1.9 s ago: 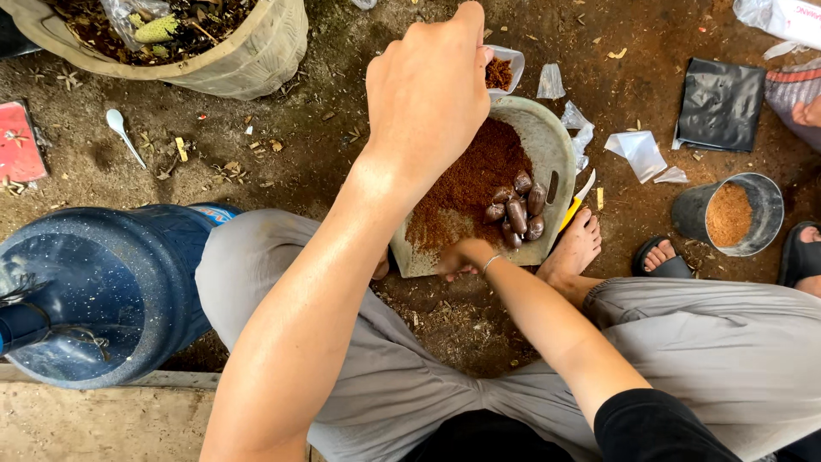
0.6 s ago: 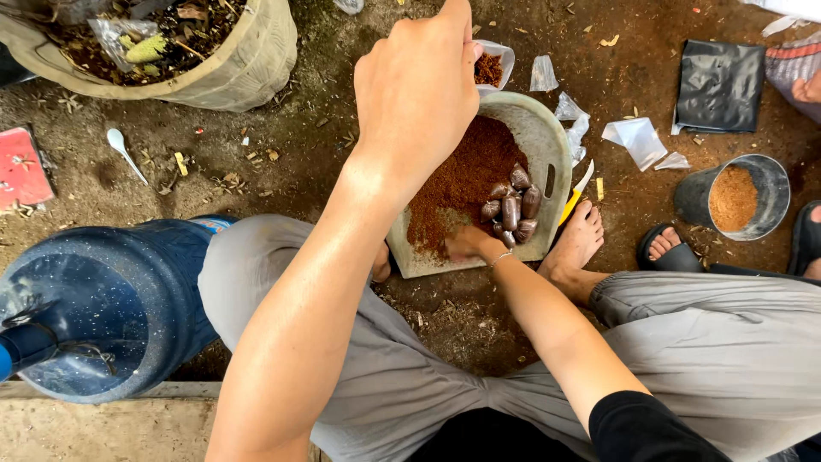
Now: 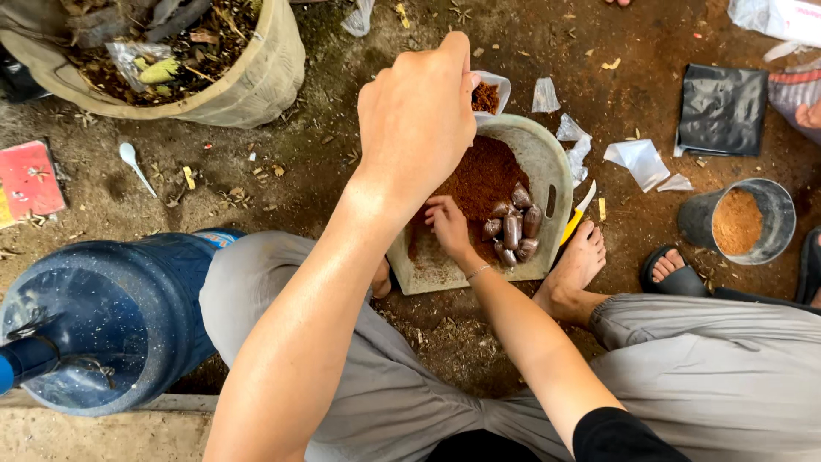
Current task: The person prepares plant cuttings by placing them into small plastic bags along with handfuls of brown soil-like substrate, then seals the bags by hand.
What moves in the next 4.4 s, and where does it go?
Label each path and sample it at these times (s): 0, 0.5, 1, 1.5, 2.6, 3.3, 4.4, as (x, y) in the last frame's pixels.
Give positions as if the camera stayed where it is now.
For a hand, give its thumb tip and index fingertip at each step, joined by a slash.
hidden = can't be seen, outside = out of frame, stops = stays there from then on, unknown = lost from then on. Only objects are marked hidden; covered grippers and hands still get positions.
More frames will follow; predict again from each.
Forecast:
small clear plastic bag: (489, 96) (488, 99) (491, 96) (496, 78) (561, 145) (541, 152) (534, 148)
handful of brown substrate: hidden hidden hidden hidden (607, 111) (580, 127) (536, 140)
left hand: (468, 68)/(453, 70) (472, 73)/(457, 78) (470, 71)/(458, 77) (478, 49)/(461, 55) (558, 115)/(556, 104) (529, 125)/(541, 98) (524, 151)/(536, 120)
right hand: (434, 214)/(425, 205) (456, 178)/(446, 171) (447, 203)/(438, 176) (450, 182)/(451, 167) (593, 147)/(598, 83) (633, 119)/(608, 73) (571, 154)/(562, 120)

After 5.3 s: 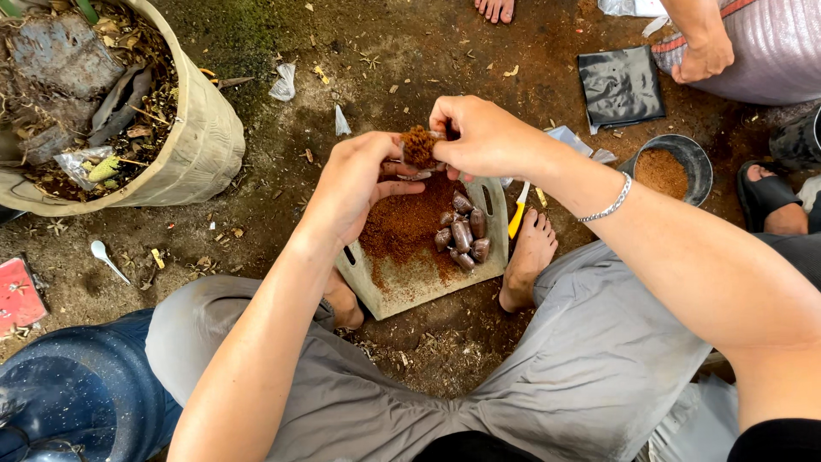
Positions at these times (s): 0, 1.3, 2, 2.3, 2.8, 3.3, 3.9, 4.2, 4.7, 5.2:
small clear plastic bag: (418, 157) (413, 167) (429, 162) (424, 168) (423, 155) (409, 176) (334, 124) (347, 127) (398, 151) (416, 172)
handful of brown substrate: hidden hidden hidden hidden hidden hidden hidden hidden (465, 167) (432, 138)
left hand: (394, 144)/(410, 150) (403, 139)/(392, 143) (400, 156)/(404, 156) (415, 148)/(410, 148) (420, 141)/(413, 134) (386, 151)/(384, 153) (311, 112)/(316, 110) (323, 111)/(329, 115) (382, 131)/(390, 133) (403, 146)/(414, 142)
right hand: (436, 152)/(441, 143) (424, 146)/(430, 137) (435, 146)/(443, 137) (433, 153)/(434, 137) (434, 162)/(450, 154) (415, 145)/(408, 139) (402, 260)/(402, 237) (406, 257)/(399, 243) (457, 189)/(444, 175) (424, 162)/(419, 124)

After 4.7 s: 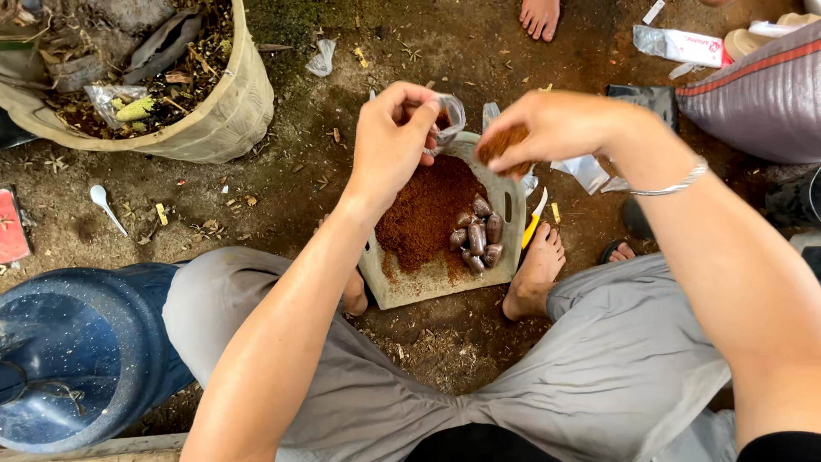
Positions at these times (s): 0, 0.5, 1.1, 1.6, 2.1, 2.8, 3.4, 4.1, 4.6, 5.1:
small clear plastic bag: (444, 123) (456, 147) (454, 144) (450, 146) (453, 145) (451, 148) (452, 149) (458, 155) (450, 147) (447, 152)
handful of brown substrate: (504, 149) (482, 113) (477, 114) (463, 117) (457, 124) (452, 135) hidden hidden hidden hidden
left hand: (432, 100)/(438, 104) (448, 120)/(457, 118) (449, 120)/(453, 119) (443, 117)/(453, 116) (443, 121)/(452, 116) (435, 126)/(436, 115) (440, 127)/(439, 125) (420, 110)/(409, 133) (437, 124)/(429, 145) (431, 136)/(420, 160)
right hand: (494, 169)/(480, 155) (472, 135)/(471, 98) (499, 116)/(479, 76) (483, 121)/(477, 95) (477, 131)/(478, 119) (475, 139)/(475, 126) (471, 145)/(474, 136) (477, 132)/(471, 127) (475, 130)/(474, 127) (458, 140)/(463, 134)

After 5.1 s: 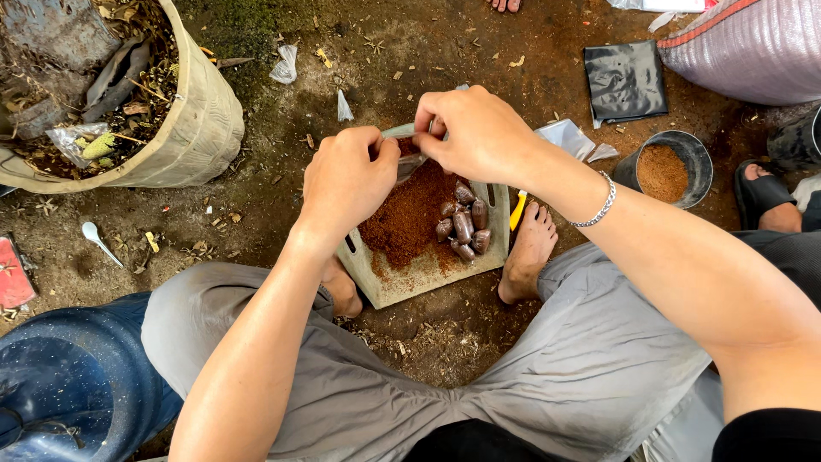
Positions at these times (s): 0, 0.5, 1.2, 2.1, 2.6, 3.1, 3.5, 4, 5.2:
small clear plastic bag: (407, 157) (416, 156) (424, 154) (432, 145) (431, 152) (441, 153) (443, 195) (446, 201) (442, 208)
left hand: (388, 143)/(381, 167) (394, 146)/(378, 169) (411, 137)/(404, 147) (414, 132)/(402, 150) (413, 124)/(406, 137) (441, 128)/(441, 103) (443, 160)/(465, 144) (443, 175)/(463, 164) (431, 186)/(422, 181)
right hand: (416, 144)/(421, 136) (423, 144)/(429, 138) (423, 159)/(431, 139) (430, 140)/(438, 128) (434, 142)/(442, 128) (449, 128)/(457, 122) (453, 164)/(456, 160) (452, 178)/(457, 172) (450, 189)/(453, 178)

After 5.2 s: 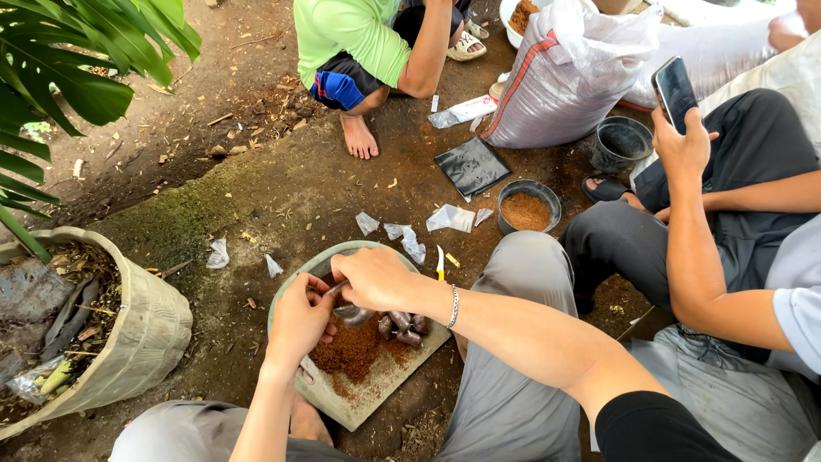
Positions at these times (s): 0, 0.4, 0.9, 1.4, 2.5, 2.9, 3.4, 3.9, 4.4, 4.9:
small clear plastic bag: (349, 305) (339, 298) (348, 278) (351, 264) (345, 298) (333, 292) (331, 293) (323, 300) stops
left hand: (334, 293)/(328, 293) (330, 291)/(326, 288) (385, 293)/(358, 246) (372, 285)/(365, 262) (350, 303)/(350, 277) (358, 293)/(352, 277) (359, 297)/(353, 284) (355, 299)/(355, 299) (341, 295)/(342, 298) (346, 292)/(347, 291)
right hand: (346, 289)/(347, 280) (349, 284)/(350, 282) (345, 258)/(341, 263) (336, 286)/(327, 245) (339, 304)/(336, 302) (328, 273)/(329, 263) (331, 296)/(324, 287) (332, 301)/(322, 298) (330, 309)/(326, 303) (329, 305)/(322, 296)

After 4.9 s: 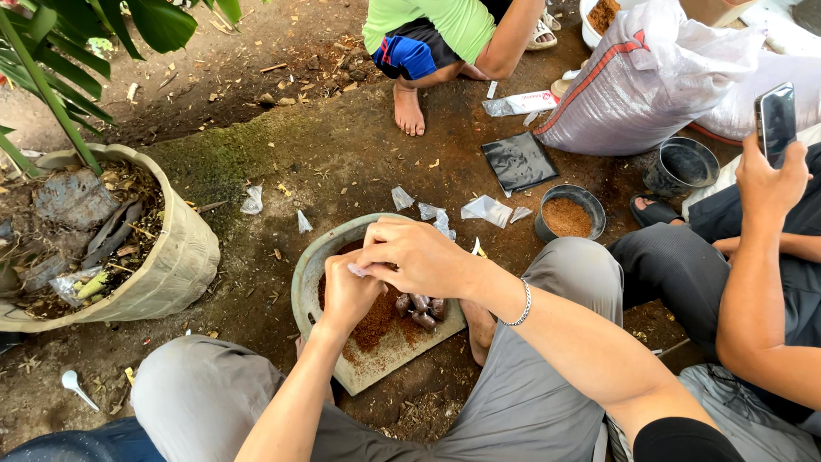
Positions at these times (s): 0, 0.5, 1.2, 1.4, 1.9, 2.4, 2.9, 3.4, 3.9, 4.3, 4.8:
small clear plastic bag: (358, 269) (355, 266) (382, 254) (379, 251) (377, 255) (381, 275) (373, 267) (367, 250) (378, 262) (381, 268) (382, 270)
left hand: (381, 266)/(382, 265) (377, 252)/(374, 260) (407, 263)/(392, 247) (405, 262)/(392, 242) (404, 268)/(394, 244) (402, 279)/(393, 263) (384, 274)/(379, 266) (388, 262)/(378, 248) (381, 265)/(374, 251) (386, 272)/(381, 263) (382, 268)/(375, 269)
right hand: (369, 275)/(364, 265) (369, 271)/(359, 263) (381, 237)/(386, 234) (380, 261)/(370, 235) (376, 249)/(381, 240) (383, 279)/(376, 272) (374, 270)/(361, 240) (376, 238)/(377, 230) (368, 275)/(374, 262) (379, 280)/(377, 273) (376, 280)/(376, 271)

